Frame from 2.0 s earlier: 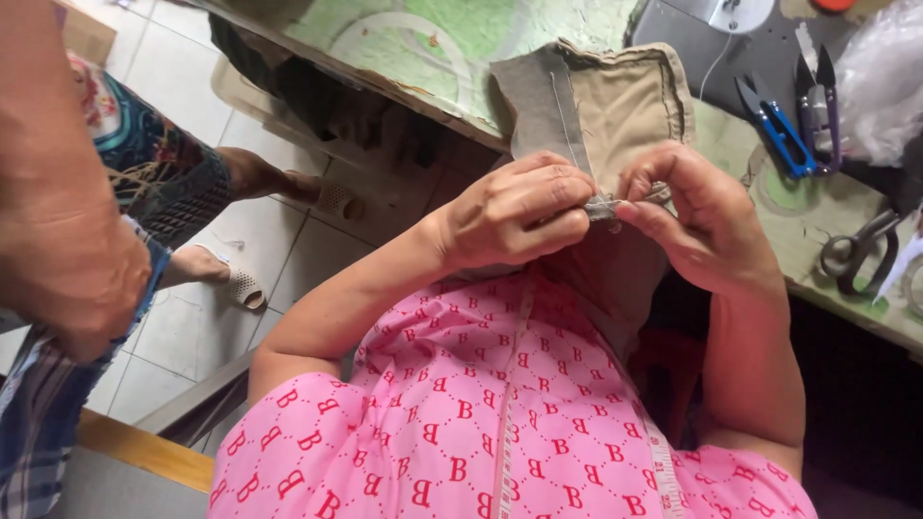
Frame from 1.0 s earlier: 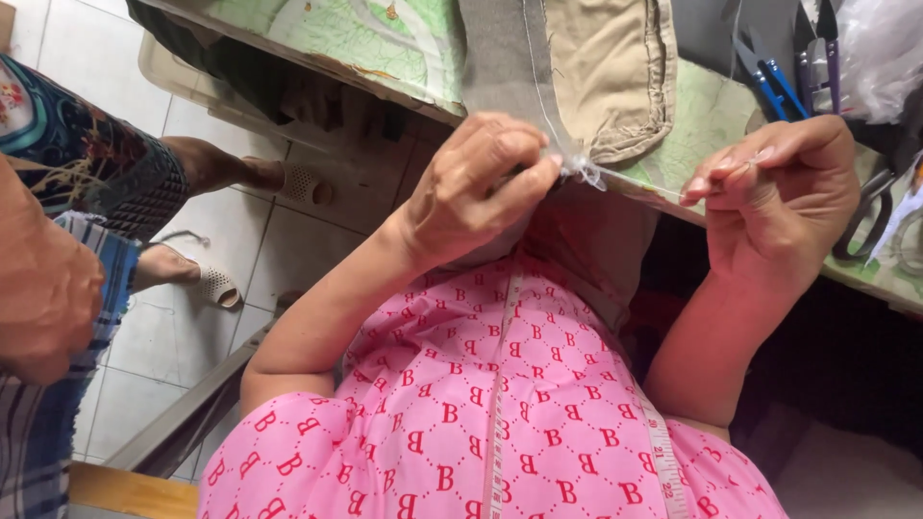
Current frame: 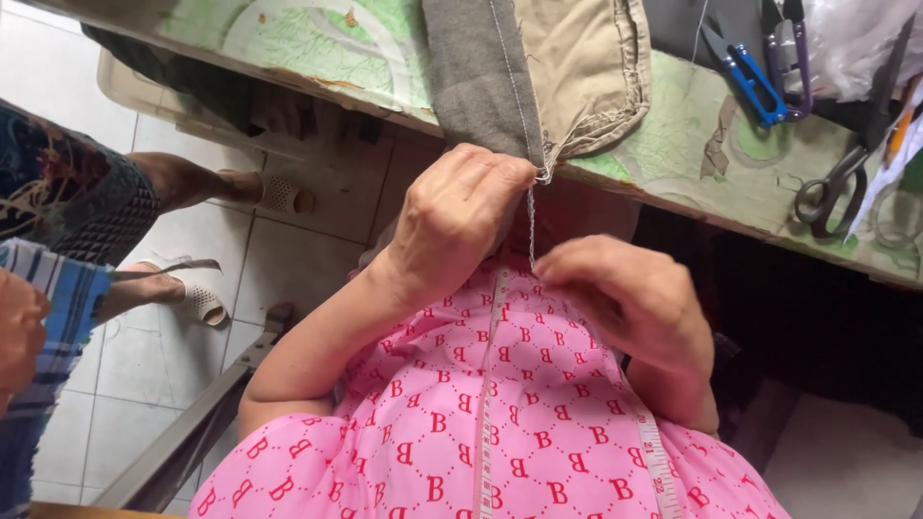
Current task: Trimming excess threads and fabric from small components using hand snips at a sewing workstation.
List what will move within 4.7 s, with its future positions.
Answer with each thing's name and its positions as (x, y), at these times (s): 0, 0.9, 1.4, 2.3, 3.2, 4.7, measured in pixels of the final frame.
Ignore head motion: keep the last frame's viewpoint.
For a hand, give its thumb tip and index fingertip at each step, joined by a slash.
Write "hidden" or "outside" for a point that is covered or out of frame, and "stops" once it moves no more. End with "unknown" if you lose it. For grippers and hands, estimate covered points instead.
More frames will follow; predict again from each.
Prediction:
blue thread snips: (746, 78) (766, 84) (600, 213) (584, 202) (585, 206) (540, 186)
left hand: (517, 169)/(527, 177) (515, 178)/(512, 177) (516, 177)/(516, 174) (518, 182)/(519, 179) (518, 177)/(518, 180) (237, 66)/(255, 70)
right hand: (560, 287)/(547, 281) (793, 106)/(774, 101) (568, 205)/(591, 188) (561, 200)/(578, 195) (564, 203)/(580, 185) (537, 178)/(519, 131)

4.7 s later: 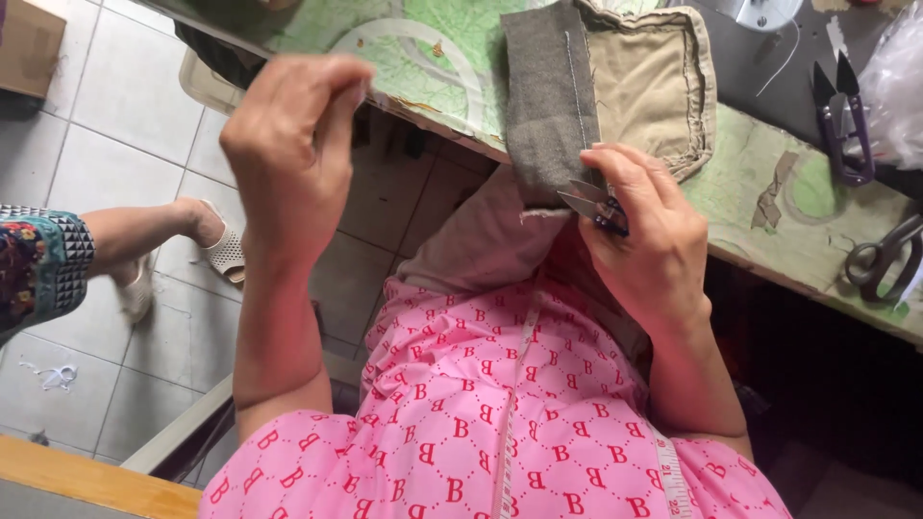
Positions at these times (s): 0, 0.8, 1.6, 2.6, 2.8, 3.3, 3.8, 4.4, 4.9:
khaki and gray fabric piece: (603, 104) (621, 103) (601, 99) (560, 245) (575, 256) (576, 261) (570, 264) (565, 269) (556, 270)
blue thread snips: (600, 211) (682, 224) (829, 193) stops
left hand: (351, 74)/(365, 79) (613, 237)/(613, 95) (625, 195)/(630, 195) (549, 240)/(572, 217) (561, 244)/(563, 228) (572, 234)/(572, 223) (572, 249)/(563, 239) (565, 247)/(560, 241) (573, 240)/(569, 235)
right hand: (596, 203)/(588, 157) (692, 225)/(652, 181) (726, 199)/(730, 155) (581, 233)/(591, 220) (582, 228)/(594, 220) (574, 229)/(589, 228) (579, 242)/(592, 240) (581, 260)/(587, 248) (573, 264)/(587, 254)

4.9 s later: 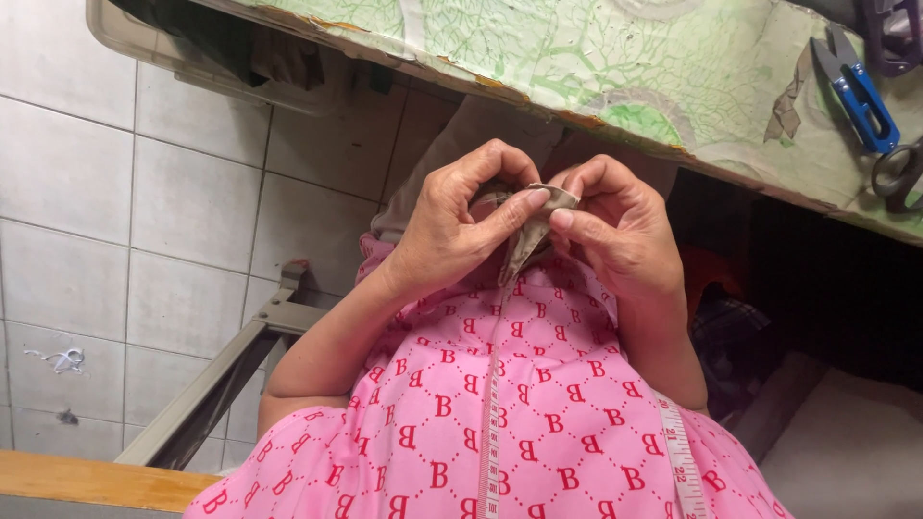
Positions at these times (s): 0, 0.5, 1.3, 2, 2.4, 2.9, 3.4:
khaki and gray fabric piece: (531, 228) (547, 231) (535, 203) (648, 203) (612, 90) outside outside
left hand: (545, 194)/(541, 187) (542, 192)/(549, 172) (497, 166)/(499, 157) (578, 193)/(584, 190) (565, 8)/(560, 40) outside outside
right hand: (552, 217)/(566, 203) (568, 204)/(581, 192) (588, 198)/(590, 185) (610, 208)/(616, 195) (592, 87)/(605, 45) (651, 23)/outside (620, 34)/(591, 12)

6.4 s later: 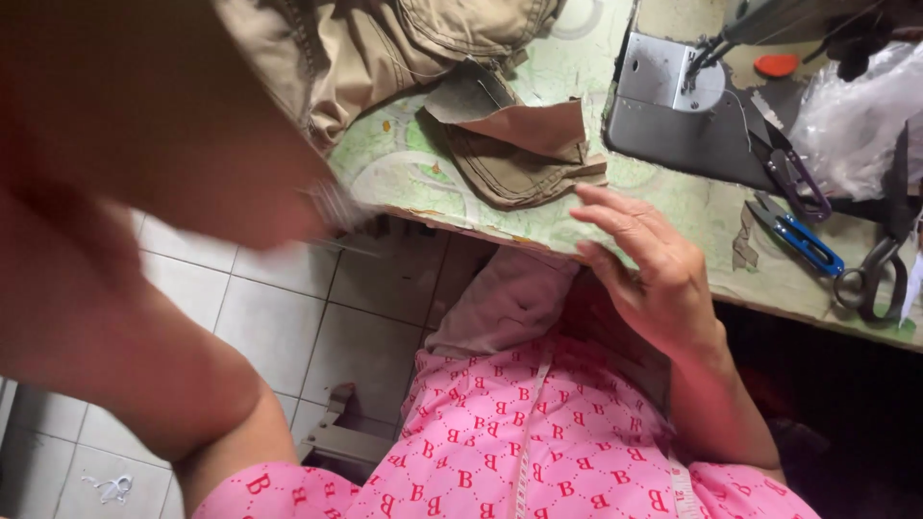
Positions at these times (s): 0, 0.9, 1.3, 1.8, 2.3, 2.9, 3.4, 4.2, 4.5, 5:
tan hemmed fabric cuff: hidden (520, 221) (525, 224) (518, 233) (621, 258) (699, 284) (671, 223) (719, 197) (686, 174) (632, 161)
right hand: (582, 246)/(572, 215) (573, 295)/(565, 281) (570, 293)/(574, 273) (576, 294)/(579, 275) (700, 262)/(710, 247) (760, 222)/(749, 219) (750, 240)/(742, 253) (761, 194)/(767, 196) (725, 171)/(729, 163) (663, 170)/(668, 153)

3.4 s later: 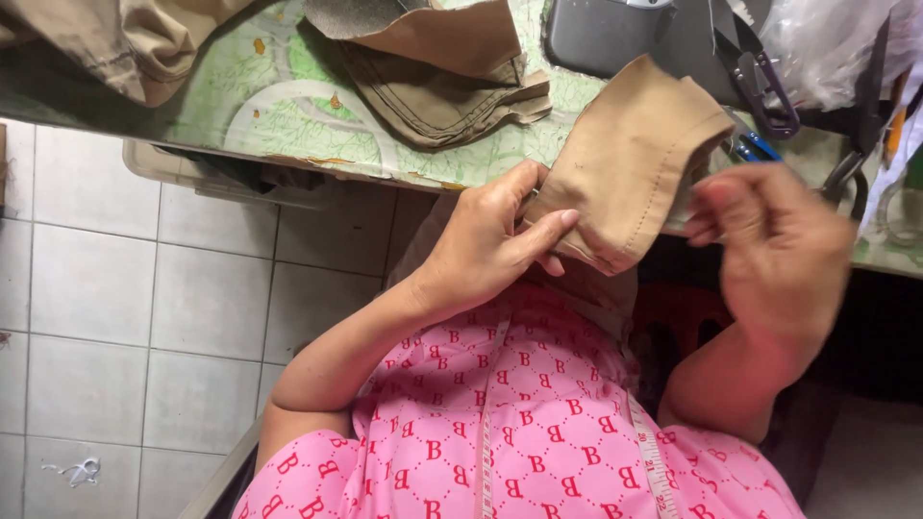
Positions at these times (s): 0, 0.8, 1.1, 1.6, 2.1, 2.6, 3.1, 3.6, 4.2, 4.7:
khaki and gray fabric piece: (430, 69) (419, 41) (416, 68) (414, 67) (419, 64) (424, 72) (434, 120) stops
tan hemmed fabric cuff: (632, 161) (689, 124) (655, 99) (595, 90) (598, 85) (602, 86) (766, 207) (534, 297) (500, 280) (515, 259)
left hand: (575, 216)/(546, 218) (494, 91)/(508, 65) (480, 140)/(495, 121) (500, 164)/(508, 139) (535, 209)/(513, 144) (540, 199)/(515, 149) (552, 288)/(564, 238) (517, 318)/(530, 275) (479, 297)/(481, 229) (514, 305)/(507, 280)
right hand: (720, 172)/(710, 187) (733, 113)/(739, 116) (694, 87)/(698, 75) (621, 90)/(627, 67) (657, 89)/(663, 58) (643, 119)/(653, 88) (606, 191)/(613, 165) (570, 336)/(556, 287) (535, 312)/(537, 293) (548, 287)/(564, 275)

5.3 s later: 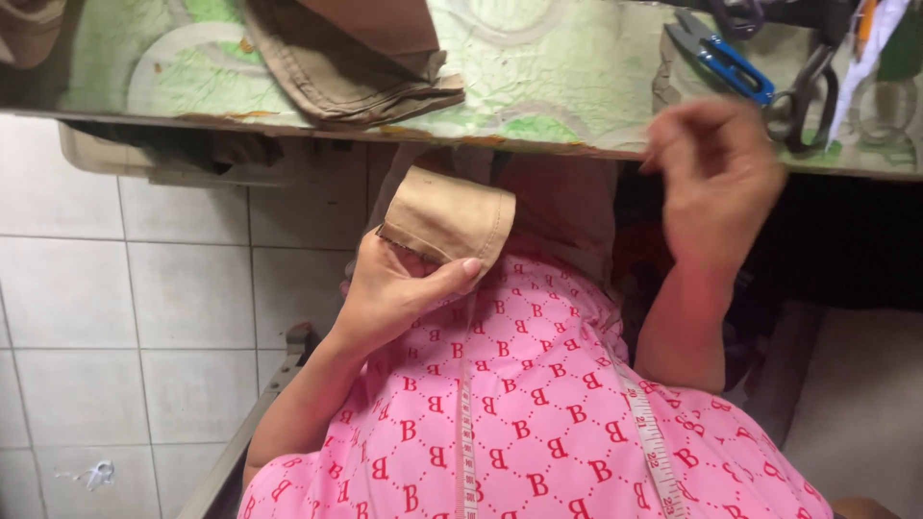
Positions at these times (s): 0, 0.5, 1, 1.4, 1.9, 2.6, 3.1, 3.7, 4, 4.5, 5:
blue thread snips: (724, 61) (741, 107) (523, 247) (512, 245) (517, 253) (509, 255) (532, 222) (554, 204) (546, 215) (492, 244) (472, 244)
tan hemmed fabric cuff: (450, 219) (436, 207) (457, 205) (456, 205) (455, 207) (457, 206) (448, 216) (467, 255) (469, 250) (452, 220) (453, 221)
left hand: (478, 260)/(460, 268) (462, 236)/(455, 254) (479, 249)/(459, 226) (479, 252)/(455, 224) (480, 258)/(462, 236) (483, 259)/(471, 239) (448, 264)/(373, 181) (427, 241)/(438, 233) (430, 243)/(444, 235) (432, 237)/(428, 213) (434, 240)/(425, 217)
right hand: (658, 122)/(657, 128) (738, 115)/(739, 94) (510, 250)/(506, 240) (507, 249)/(503, 241) (502, 253)/(502, 243) (503, 256)/(500, 255) (509, 216)/(500, 210) (510, 217)/(520, 204) (502, 225)/(511, 208) (477, 249)/(478, 229) (463, 249)/(462, 233)

